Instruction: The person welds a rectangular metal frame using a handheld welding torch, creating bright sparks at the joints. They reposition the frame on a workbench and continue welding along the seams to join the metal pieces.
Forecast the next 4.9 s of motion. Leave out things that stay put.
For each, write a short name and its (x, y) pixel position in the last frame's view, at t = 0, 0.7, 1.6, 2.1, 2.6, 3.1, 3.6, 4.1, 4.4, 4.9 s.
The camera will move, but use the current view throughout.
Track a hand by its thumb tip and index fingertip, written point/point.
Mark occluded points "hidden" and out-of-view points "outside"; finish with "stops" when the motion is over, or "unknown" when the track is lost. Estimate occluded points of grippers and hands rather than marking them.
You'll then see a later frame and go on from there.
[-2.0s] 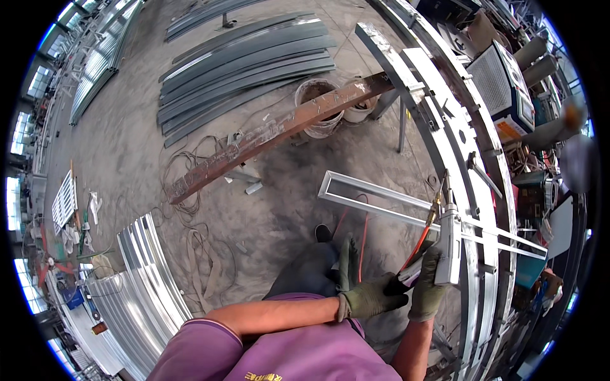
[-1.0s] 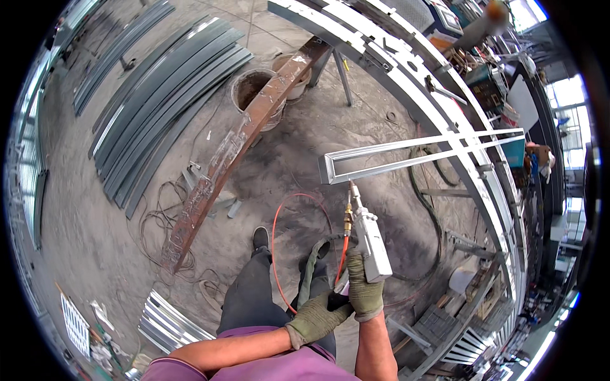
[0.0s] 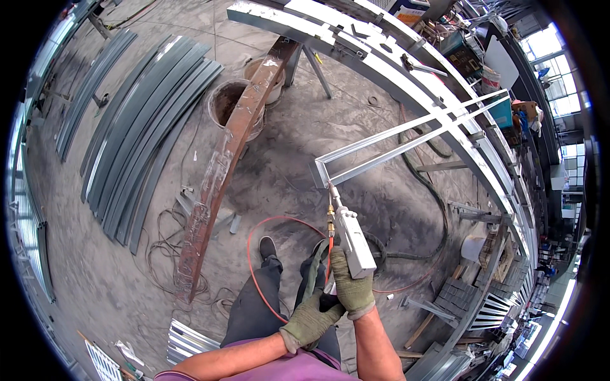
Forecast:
silver handheld welding torch: (353, 240) (350, 243) (347, 248) (326, 251) (348, 263) (266, 238) (262, 240) (287, 232) (282, 238) (281, 241)
left hand: (344, 305)/(336, 303) (338, 306)/(332, 304) (336, 311)/(326, 307) (327, 311)/(316, 312) (340, 323)/(327, 316) (294, 298)/(290, 296) (301, 293)/(297, 296) (319, 285)/(318, 289) (315, 286)/(316, 289) (314, 286)/(313, 289)
right hand: (332, 254)/(334, 252) (328, 254)/(331, 251) (324, 259)/(327, 257) (306, 263)/(314, 255) (327, 287)/(332, 276) (359, 201)/(366, 176) (348, 192)/(354, 180) (362, 200)/(367, 185) (366, 184)/(368, 170) (359, 198)/(362, 179)

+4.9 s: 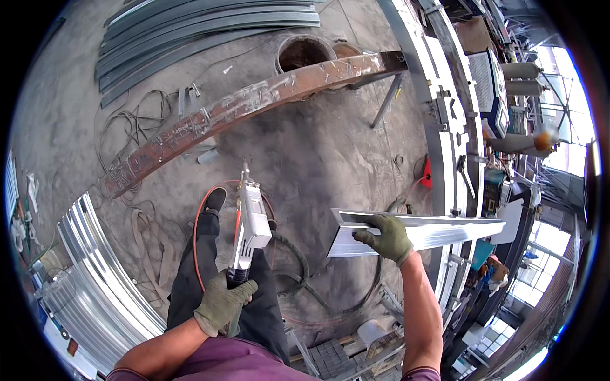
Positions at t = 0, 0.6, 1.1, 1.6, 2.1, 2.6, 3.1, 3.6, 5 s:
silver handheld welding torch: (254, 215) (261, 221) (251, 210) (302, 198) (348, 166) (287, 192) (405, 212) (418, 255) (412, 254)
rectangular metal frame: (427, 231) (423, 237) (424, 236) (435, 234) (435, 234) (435, 234) (435, 234) (409, 225) (429, 218)
metal-handled hammer: (466, 177) (466, 177) (466, 177) (466, 177) (466, 177) (462, 181) (472, 173) (432, 237) (363, 246)
left hand: (253, 283)/(248, 284) (249, 286)/(244, 287) (238, 281)/(234, 282) (267, 283)/(257, 279) (317, 238)/(307, 232) (319, 268)/(311, 270) (390, 274)/(369, 263) (384, 275)/(375, 263) (388, 264)/(387, 246)
right hand: (354, 237)/(365, 222) (351, 242)/(363, 228) (346, 252)/(358, 221) (330, 283)/(340, 276) (395, 262)/(402, 257) (448, 180)/(456, 175) (464, 174)/(467, 169) (433, 243)/(431, 237) (370, 244)/(381, 235)

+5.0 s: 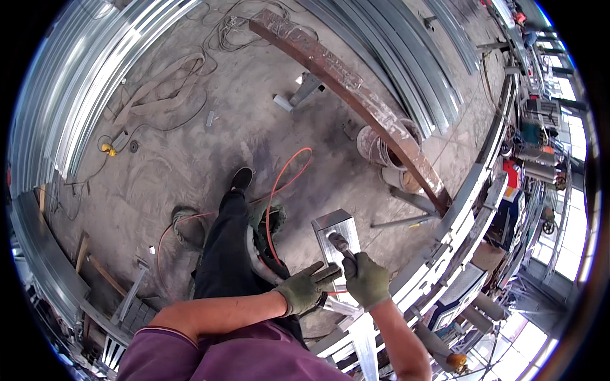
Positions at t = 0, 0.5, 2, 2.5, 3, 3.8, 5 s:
silver handheld welding torch: (345, 308) (349, 307) (377, 302) (372, 256) (385, 286) (421, 310) (427, 294)
rectangular metal frame: (355, 310) (355, 302) (346, 311) (326, 313) (327, 295) (366, 311) (378, 309)
metal-handled hammer: (347, 254) (372, 241) (382, 329) (366, 301) (359, 317) (384, 334) (404, 163)
left hand: (322, 297)/(333, 285) (322, 296)/(339, 281) (324, 297)/(334, 279) (338, 279)/(336, 262) (342, 289)/(345, 269) (366, 293)/(375, 280) (386, 279)/(384, 275)
right hand: (346, 261)/(356, 265) (370, 245)/(376, 247) (374, 324)/(374, 325) (347, 307)/(347, 301) (343, 318)/(354, 311) (373, 336)/(374, 338) (409, 171)/(415, 174)

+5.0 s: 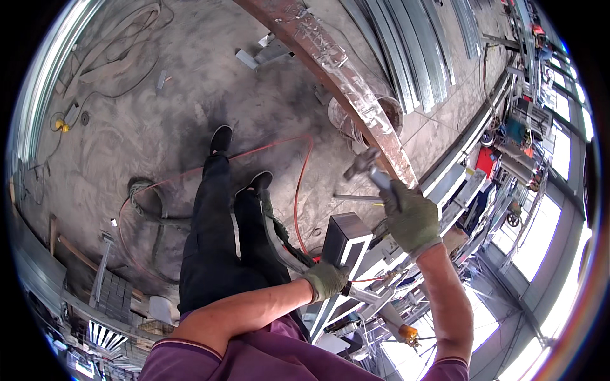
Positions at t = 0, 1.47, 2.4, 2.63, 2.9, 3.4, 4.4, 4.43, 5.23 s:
silver handheld welding torch: (377, 303) (376, 302) (367, 298) hidden hidden hidden (365, 302) (365, 302) (351, 308)
rectangular metal frame: (332, 291) (333, 288) (329, 289) (332, 291) (330, 294) (327, 295) (322, 293) (322, 293) (307, 295)
metal-handled hammer: (379, 179) (365, 213) (343, 244) (346, 264) (326, 280) (344, 267) (373, 237) (380, 229) (386, 205)
left hand: (339, 281)/(338, 276) (337, 282)/(335, 277) (331, 281)/(333, 275) (336, 278)/(336, 272) (334, 280)/(330, 278) (326, 281)/(330, 275) (326, 286)/(328, 280) (326, 287)/(328, 280) (303, 302)/(313, 283)
right hand: (383, 196)/(389, 195) (369, 215)/(375, 214) (354, 267)/(355, 245) (358, 278)/(359, 255) (352, 291)/(345, 267) (356, 276)/(358, 260) (382, 248)/(382, 238) (388, 243)/(388, 233) (381, 221)/(375, 221)

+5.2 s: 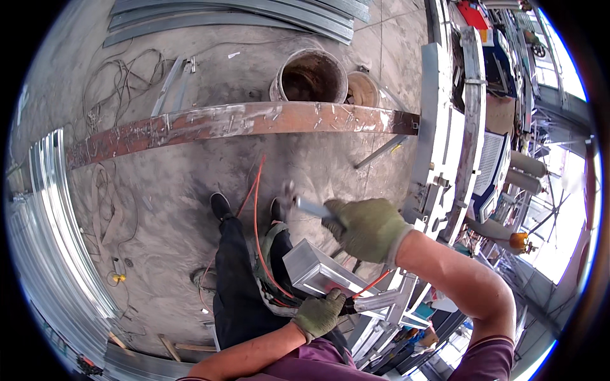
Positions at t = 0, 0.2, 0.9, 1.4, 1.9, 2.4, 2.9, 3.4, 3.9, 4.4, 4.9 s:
silver handheld welding torch: (398, 300) (395, 302) (383, 308) (361, 297) (348, 276) (343, 273) (371, 296) (340, 349) (287, 345) (268, 339) (259, 332)
rectangular metal frame: (367, 293) (360, 295) (350, 299) (376, 302) stops
metal-handled hammer: (313, 209) (328, 213) (389, 197) (452, 255) (432, 237) (424, 236) (432, 244) stops
left hand: (340, 318)/(343, 295) (336, 319)/(338, 299) (330, 320)/(331, 300) (324, 316)/(323, 295) (328, 306)/(319, 291) (333, 310)/(322, 294) (336, 320)/(337, 300) (272, 351)/(277, 331) (131, 279)/(119, 257) (129, 315)/(125, 294) (125, 308)/(119, 293)
right hand: (331, 223)/(337, 218) (340, 227)/(341, 220) (386, 218)/(381, 210) (438, 269)/(439, 269) (421, 244)/(425, 240) (417, 239)/(420, 235) (385, 284)/(390, 276) (320, 341)/(332, 331) (265, 337)/(280, 332) (250, 334)/(264, 330) (240, 320)/(255, 319)

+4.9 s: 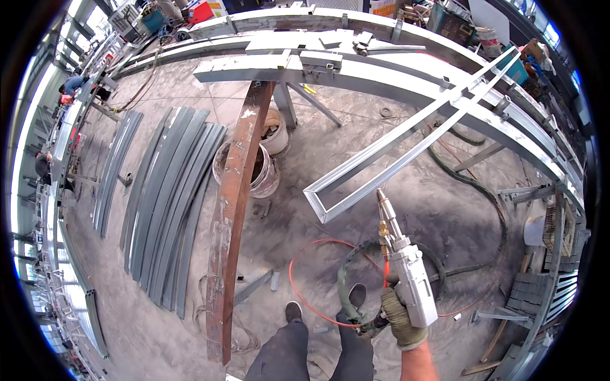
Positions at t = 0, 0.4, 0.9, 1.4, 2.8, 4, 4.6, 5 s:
silver handheld welding torch: (414, 283) (391, 275) (381, 266) (366, 257) (342, 266) (342, 266) (340, 268) (338, 269)
left hand: outside (291, 281)/(289, 269) (316, 237)/(312, 216) (327, 280)/(331, 257) (327, 278)/(326, 248) (327, 278)/(325, 249) (324, 279)/(325, 252) (324, 282)/(323, 251)
right hand: (384, 297)/(390, 281) (365, 276)/(370, 263) (355, 262)/(362, 251) (342, 255)/(348, 246) (326, 258)/(332, 252) stops

